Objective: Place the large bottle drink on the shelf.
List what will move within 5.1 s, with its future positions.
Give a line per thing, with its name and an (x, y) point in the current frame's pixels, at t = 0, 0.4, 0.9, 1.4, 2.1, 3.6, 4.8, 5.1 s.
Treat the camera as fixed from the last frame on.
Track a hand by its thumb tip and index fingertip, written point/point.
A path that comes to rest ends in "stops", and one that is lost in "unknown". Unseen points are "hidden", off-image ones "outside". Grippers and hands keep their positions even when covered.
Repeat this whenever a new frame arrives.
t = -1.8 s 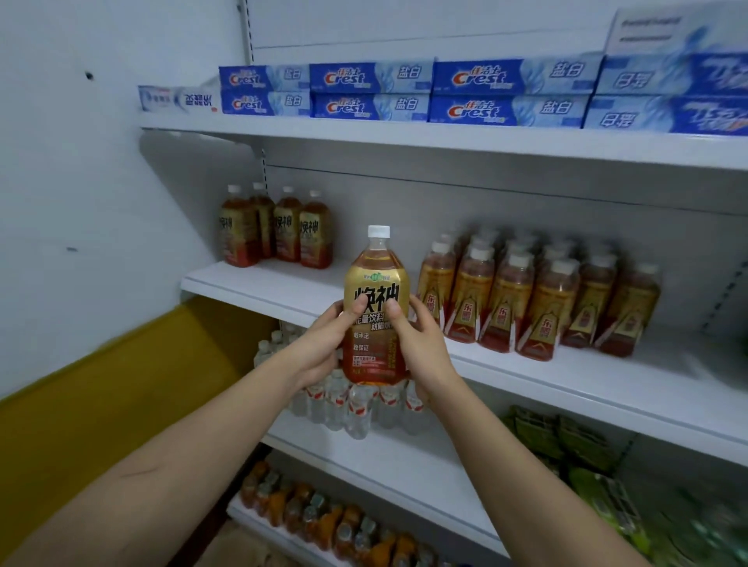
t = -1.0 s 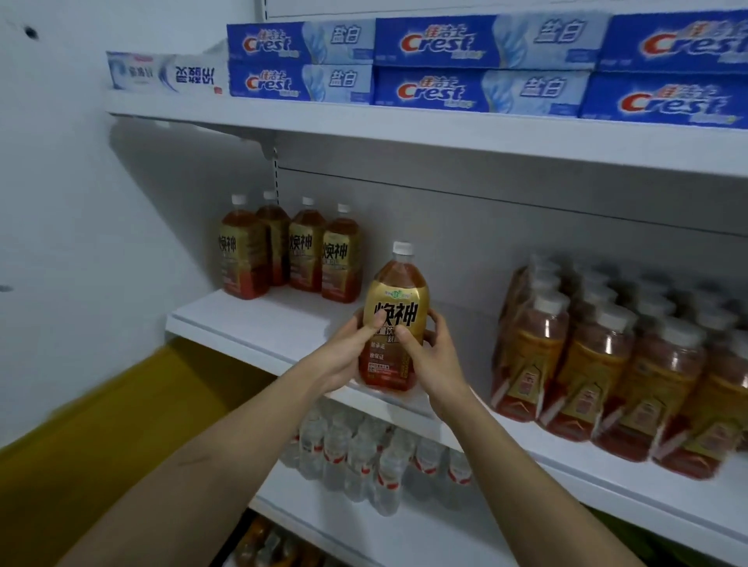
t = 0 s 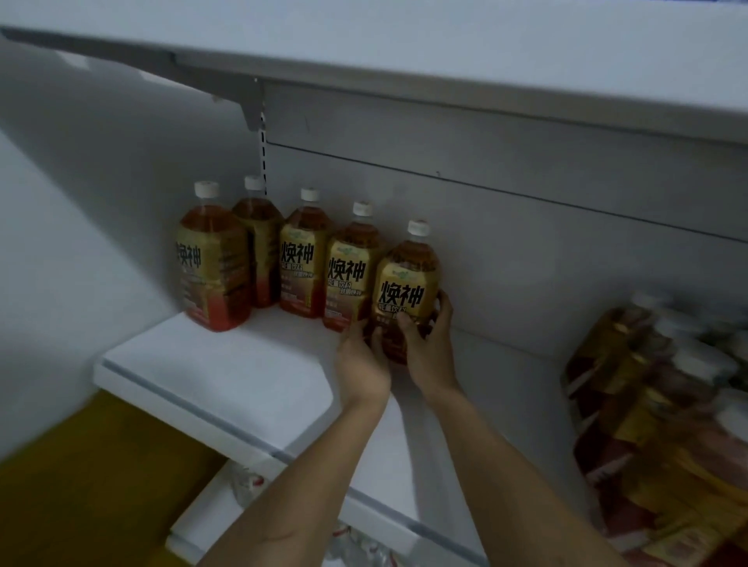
left hand: (375, 327)/(372, 320) (374, 334)/(371, 318) (379, 337)/(370, 319) (382, 376)/(379, 352) outside outside outside outside
right hand: (401, 311)/(435, 284) (399, 310)/(434, 283) (397, 322)/(430, 292) (416, 411)/(436, 377) outside outside outside outside

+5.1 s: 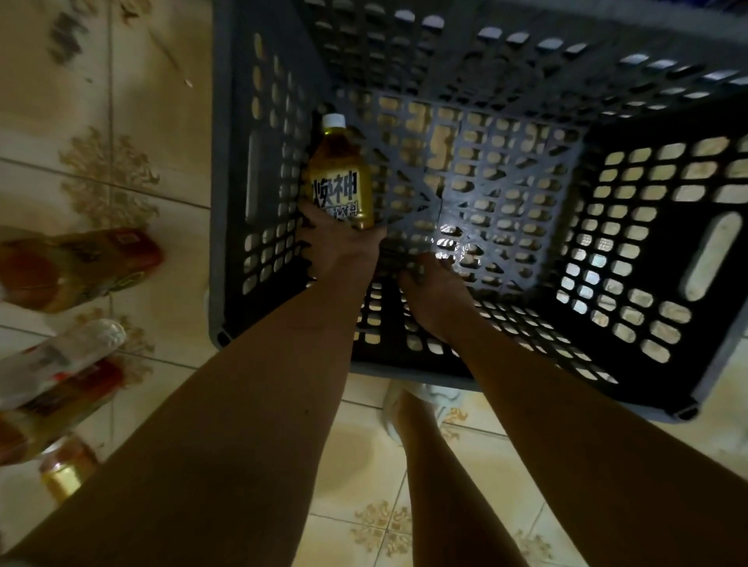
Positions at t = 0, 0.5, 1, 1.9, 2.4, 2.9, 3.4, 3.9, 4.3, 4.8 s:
large amber drink bottle with lightning logo: (339, 189) (358, 193) hidden hidden hidden hidden hidden hidden hidden hidden
left hand: (389, 226)/(299, 205) (401, 238)/(309, 186) unknown
right hand: (404, 272)/(412, 265) (393, 257)/(410, 256) unknown

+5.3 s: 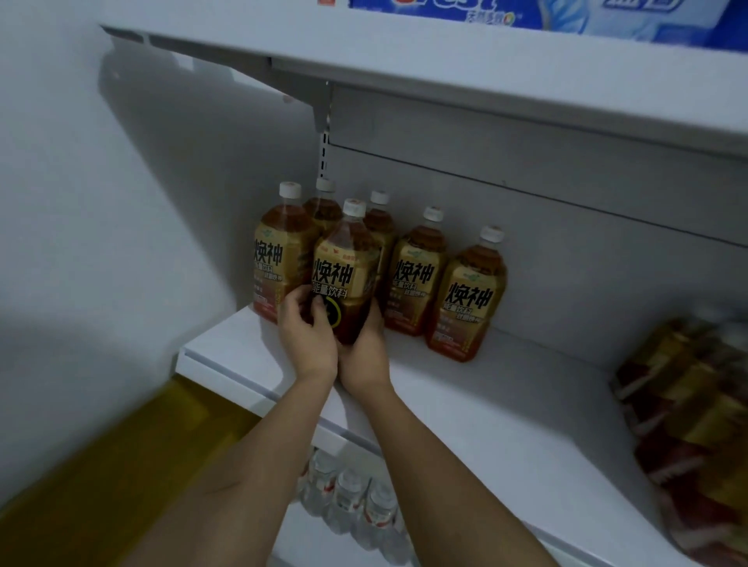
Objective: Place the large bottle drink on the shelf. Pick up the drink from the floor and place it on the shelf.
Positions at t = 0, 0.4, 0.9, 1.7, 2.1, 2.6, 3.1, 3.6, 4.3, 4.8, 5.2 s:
left hand: (315, 298)/(311, 288) (324, 322)/(316, 299) outside unknown
right hand: (323, 326)/(364, 290) (342, 399)/(348, 400) outside unknown

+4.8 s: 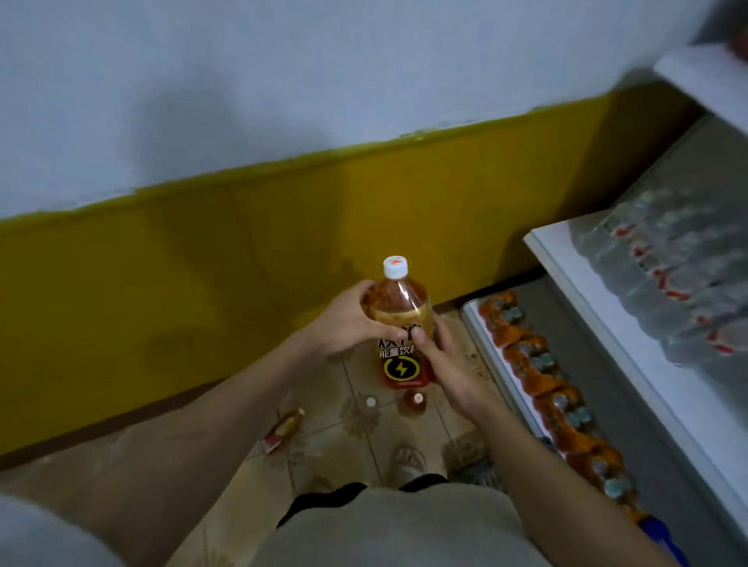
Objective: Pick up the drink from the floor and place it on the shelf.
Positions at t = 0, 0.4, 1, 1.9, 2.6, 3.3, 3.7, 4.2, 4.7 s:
large amber drink bottle with lightning logo: (401, 330) (425, 288) (555, 276) outside outside outside outside outside outside
left hand: (408, 341)/(392, 297) (419, 265)/(411, 230) (576, 230)/(565, 247) outside outside outside outside outside outside
right hand: (406, 327)/(409, 308) (443, 282)/(441, 276) (616, 258)/(569, 254) outside outside outside outside outside outside

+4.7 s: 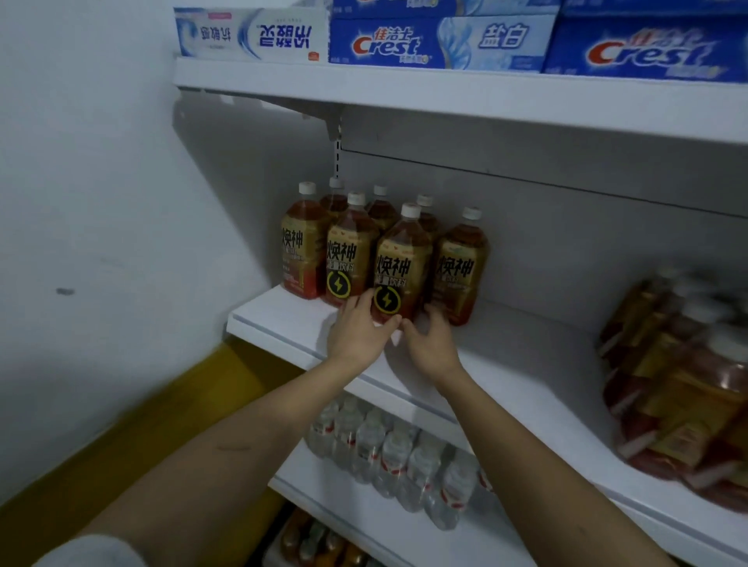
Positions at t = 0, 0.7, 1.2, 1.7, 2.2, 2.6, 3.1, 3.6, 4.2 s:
left hand: (399, 314)/(373, 288) outside/(345, 516) outside outside outside outside outside outside outside
right hand: (403, 319)/(418, 305) outside/(415, 514) outside outside outside outside outside outside outside

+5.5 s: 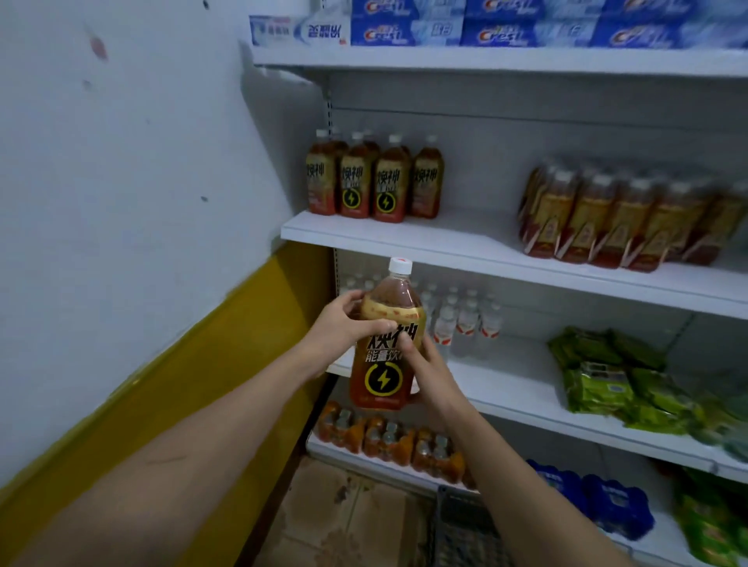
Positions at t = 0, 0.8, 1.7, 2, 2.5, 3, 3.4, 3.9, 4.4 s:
large amber drink bottle with lightning logo: (388, 340) (525, 245) (438, 195) (429, 193) (430, 189) (424, 184) stops
left hand: (396, 329)/(372, 297) (534, 242)/(506, 242) (443, 182)/(426, 187) (425, 189)/(419, 185) (420, 206)/(411, 200) (411, 211)/(406, 200) (416, 214)/(408, 198) (422, 224)/(415, 207) (411, 337)/(391, 333)
right hand: (400, 333)/(397, 321) (548, 233)/(525, 234) (444, 183)/(445, 187) (429, 185)/(436, 188) (428, 219)/(441, 210) (422, 210)/(436, 206) (421, 208)/(436, 201) (430, 234)/(430, 235) (424, 339)/(419, 320)

